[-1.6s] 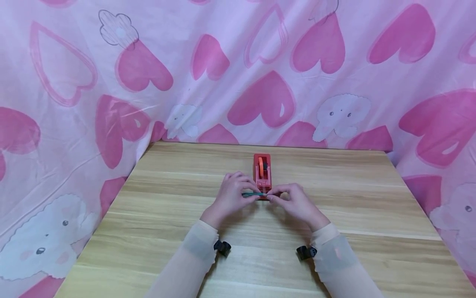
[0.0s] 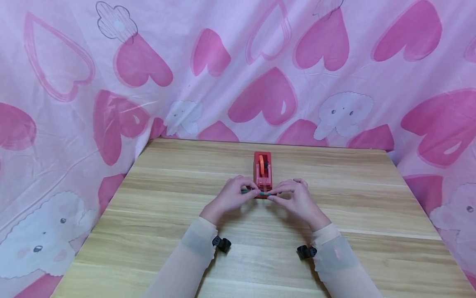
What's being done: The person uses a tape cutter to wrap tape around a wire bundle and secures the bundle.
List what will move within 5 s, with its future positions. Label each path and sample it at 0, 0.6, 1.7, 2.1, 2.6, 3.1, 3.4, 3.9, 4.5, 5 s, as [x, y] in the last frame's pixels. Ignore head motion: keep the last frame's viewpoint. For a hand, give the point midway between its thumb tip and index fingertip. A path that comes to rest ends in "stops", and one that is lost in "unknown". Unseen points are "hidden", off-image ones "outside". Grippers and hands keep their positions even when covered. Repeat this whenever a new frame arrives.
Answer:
left hand: [260, 193] [262, 196] [261, 195] [260, 196] [260, 196] [262, 194] [263, 179] stops

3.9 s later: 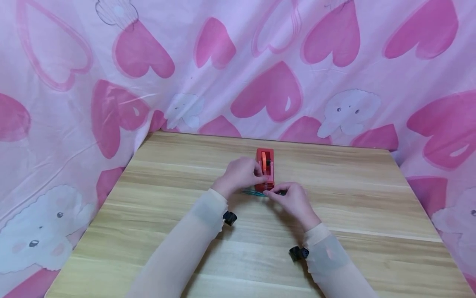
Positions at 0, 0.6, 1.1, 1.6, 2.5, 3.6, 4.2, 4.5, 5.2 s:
right hand: [268, 195] [268, 194] [270, 193] [269, 199] [274, 192] [272, 186] [271, 191] stops

